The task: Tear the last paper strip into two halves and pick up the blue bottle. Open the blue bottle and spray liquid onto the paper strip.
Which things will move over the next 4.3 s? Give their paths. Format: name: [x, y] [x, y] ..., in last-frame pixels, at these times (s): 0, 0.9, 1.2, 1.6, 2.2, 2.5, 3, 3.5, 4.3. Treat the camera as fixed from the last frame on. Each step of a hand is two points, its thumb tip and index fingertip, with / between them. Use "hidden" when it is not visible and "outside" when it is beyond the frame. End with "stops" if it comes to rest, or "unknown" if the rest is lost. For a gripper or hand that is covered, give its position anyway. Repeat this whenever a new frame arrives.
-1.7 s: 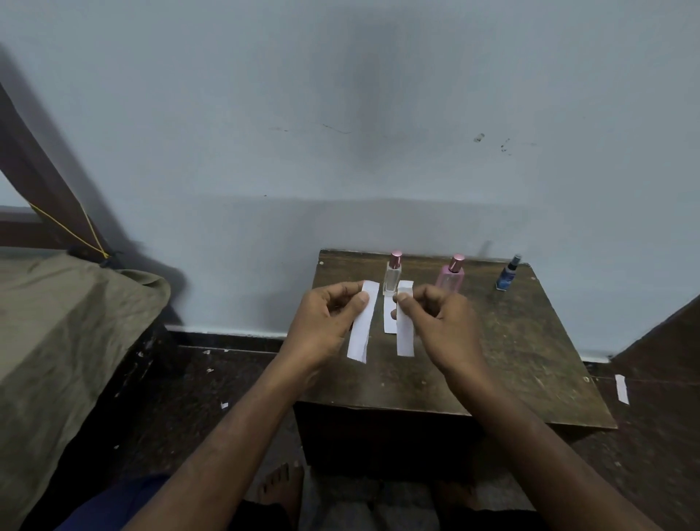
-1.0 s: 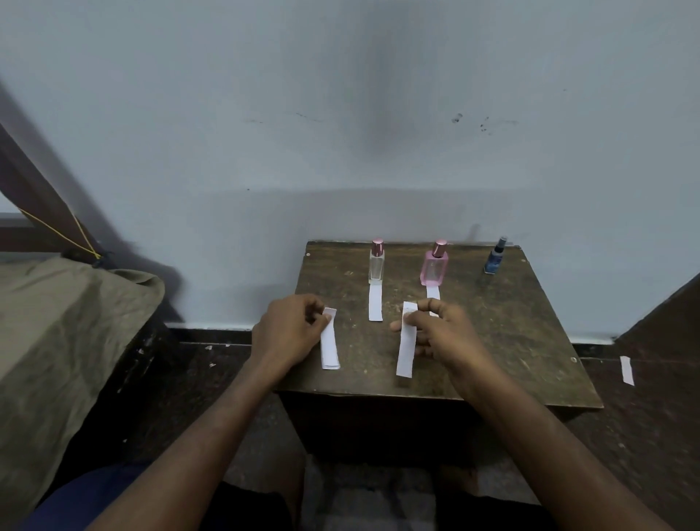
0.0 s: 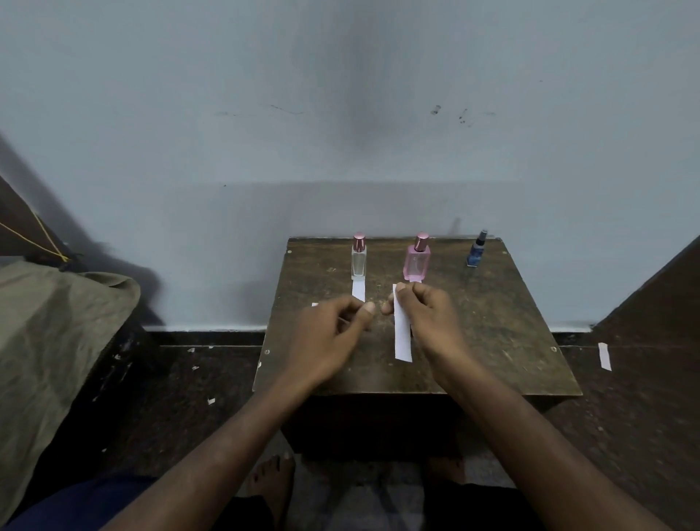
white paper strip: [401, 323] [465, 294] [482, 292] [493, 300] [489, 323] [475, 328] stops
small blue spray bottle: [476, 252] [476, 252] [476, 252] [476, 252] [476, 252] [476, 252] [476, 250] [471, 260] [408, 304]
small clear bottle cap: [482, 235] [482, 235] [482, 235] [482, 235] [482, 235] [482, 235] [483, 235] [479, 243] [421, 281]
left hand: [372, 302]/[370, 317] [450, 320]/[437, 313] [463, 320]/[451, 294] [469, 325]/[452, 293] [469, 356]/[466, 329] [463, 344]/[462, 326] [416, 333]/[413, 308] [416, 334]/[409, 308] [419, 311]/[424, 278]
right hand: [397, 283]/[386, 306] [451, 266]/[452, 289] [462, 267]/[461, 282] [467, 275]/[468, 286] [465, 288]/[470, 284] [468, 289]/[467, 291] [471, 252]/[490, 233] [470, 258]/[476, 248] [410, 301]/[416, 293]

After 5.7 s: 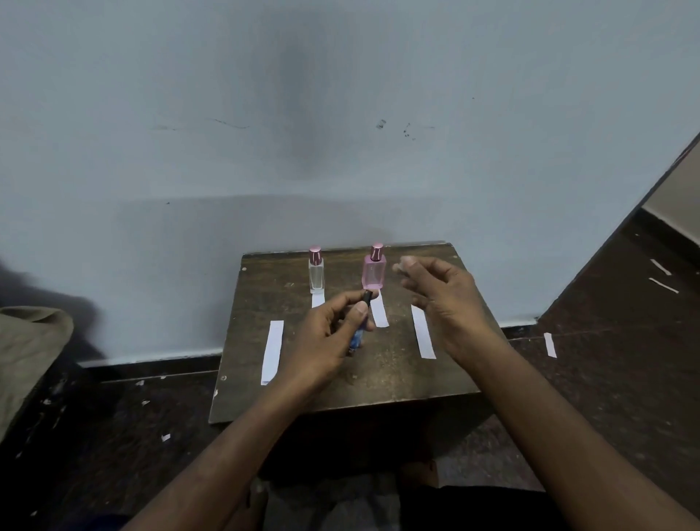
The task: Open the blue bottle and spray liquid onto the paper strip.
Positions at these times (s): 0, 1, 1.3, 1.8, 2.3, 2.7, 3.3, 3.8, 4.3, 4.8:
white paper strip: [423, 332] [423, 332] [423, 332] [423, 332] [423, 332] [423, 332] [423, 332] [423, 332] [432, 301] [312, 273]
small blue spray bottle: [359, 325] [375, 331] [374, 321] [375, 316] [388, 308] [387, 304] [497, 286] [505, 266] [489, 275] [429, 263]
small clear bottle cap: [398, 267] hidden hidden [446, 283] stops
left hand: [363, 302]/[375, 289] [382, 307]/[382, 296] [381, 300]/[376, 288] [376, 294]/[367, 283] [387, 315]/[370, 283] [387, 310]/[372, 281] [402, 302]/[410, 293] [418, 313]/[417, 298] [422, 301]/[425, 290] [280, 284]/[279, 280]
right hand: [406, 262]/[403, 265] [444, 282]/[448, 265] [403, 271]/[389, 277] [383, 282]/[372, 281] [396, 271]/[378, 276] [398, 264]/[369, 274] [512, 249]/[477, 271] [512, 235]/[501, 275] [498, 244]/[481, 280] [424, 238]/[428, 283]

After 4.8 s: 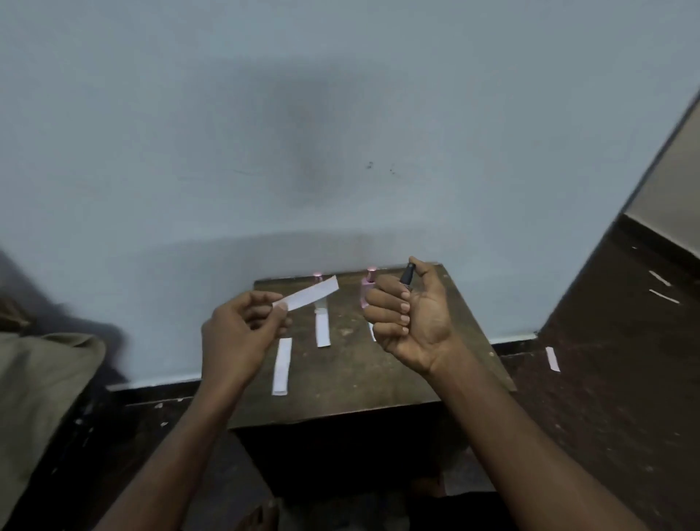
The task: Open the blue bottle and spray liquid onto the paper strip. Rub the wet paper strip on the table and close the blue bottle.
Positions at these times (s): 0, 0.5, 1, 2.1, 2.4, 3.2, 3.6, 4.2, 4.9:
white paper strip: [307, 294] [50, 315] [85, 312] [77, 327] [77, 330] [79, 333] [116, 292] [125, 299] [273, 241]
small blue spray bottle: [405, 282] [216, 310] hidden [177, 296] [186, 297] [206, 299] [253, 302] [351, 273] [403, 281]
left hand: [282, 306]/[281, 302] [129, 338]/[127, 340] [113, 346]/[107, 347] [118, 343]/[112, 343] [120, 342]/[116, 342] [149, 341]/[143, 338] [155, 313]/[150, 314] [211, 282]/[218, 287] [278, 279]/[278, 275]
right hand: [401, 262]/[404, 300] [247, 273]/[256, 316] [196, 264]/[211, 304] [201, 266]/[213, 306] [203, 271]/[213, 312] [228, 261]/[224, 305] [263, 292]/[266, 298] [355, 270]/[363, 269] [406, 287]/[406, 278]

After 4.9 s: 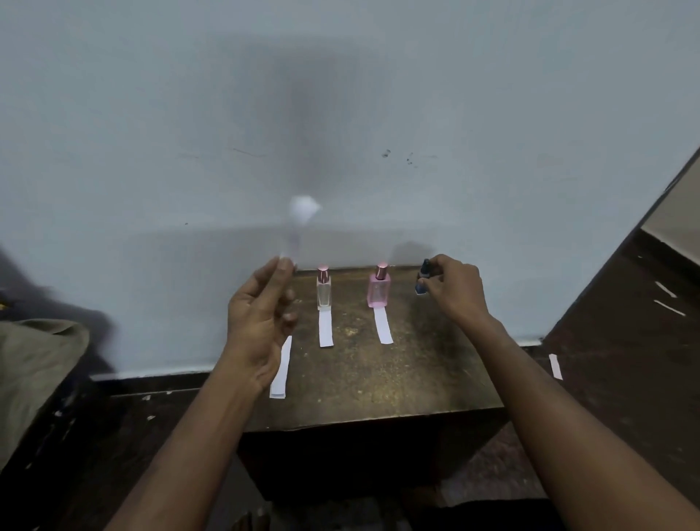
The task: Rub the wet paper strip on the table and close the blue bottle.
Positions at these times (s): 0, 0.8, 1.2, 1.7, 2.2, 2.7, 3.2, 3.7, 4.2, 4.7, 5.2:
white paper strip: [300, 222] [299, 276] [300, 272] [312, 290] [338, 319] [349, 303] [354, 310] [358, 317] [348, 326] [349, 322] [347, 320]
left hand: [288, 271]/[288, 266] [301, 293]/[296, 291] [298, 282]/[297, 278] [303, 299]/[296, 301] [334, 322]/[332, 320] [322, 320]/[321, 321] [326, 325]/[323, 325] [323, 323]/[321, 321] [311, 321]/[312, 317] stops
right hand: [421, 286]/[422, 278] [449, 300]/[440, 286] [435, 306]/[436, 289] [347, 394]/[340, 389] [326, 381]/[317, 318] [352, 344]/[361, 274] [386, 303]/[371, 305] [394, 313]/[390, 318] [384, 331]/[383, 331] [384, 326]/[385, 325] [383, 324]/[382, 325]

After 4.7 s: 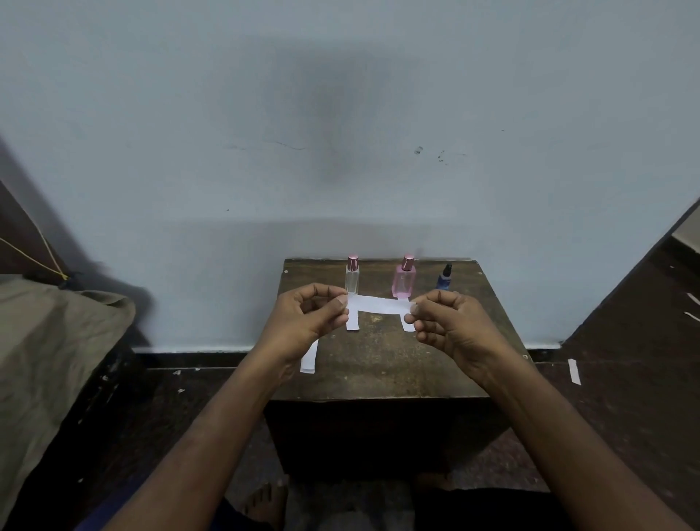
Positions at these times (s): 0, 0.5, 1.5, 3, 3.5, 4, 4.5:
white paper strip: [378, 305] [377, 303] [407, 273] [370, 274] [366, 275] [376, 293] [358, 279]
left hand: [344, 304]/[344, 299] [341, 304]/[343, 301] [370, 300]/[369, 297] [364, 288]/[368, 292] [362, 284]/[363, 283] [371, 303]/[372, 299] [352, 286]/[354, 286]
right hand: [411, 311]/[412, 310] [410, 309]/[408, 310] [392, 333]/[387, 322] [357, 361]/[371, 315] stops

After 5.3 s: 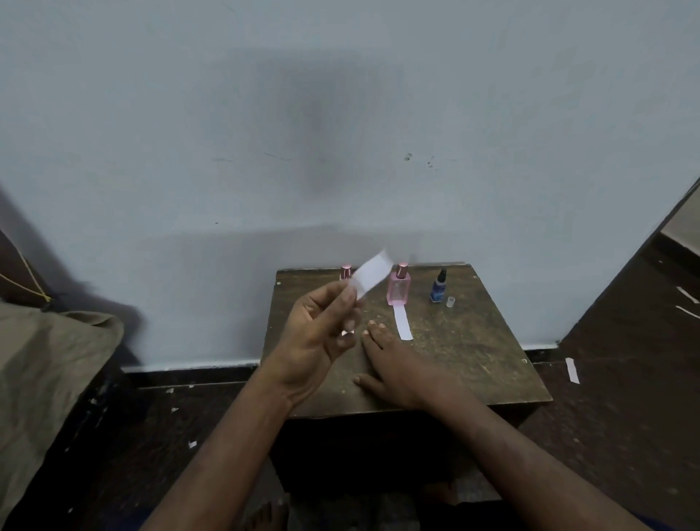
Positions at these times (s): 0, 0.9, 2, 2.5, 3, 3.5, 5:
white paper strip: [371, 274] [352, 300] [361, 299] [379, 301] [361, 303] [378, 296] [380, 320]
left hand: [353, 295]/[356, 296] [351, 305]/[350, 306] [354, 305]/[352, 303] [357, 312]/[355, 310] [352, 308]/[350, 306] [354, 309]/[352, 307] [352, 317]/[350, 316]
right hand: [355, 373]/[366, 325] [357, 374]/[365, 324] [366, 358]/[355, 329] [376, 344]/[373, 285] [357, 369]/[344, 320] [383, 336]/[388, 283] [415, 321]/[414, 322]

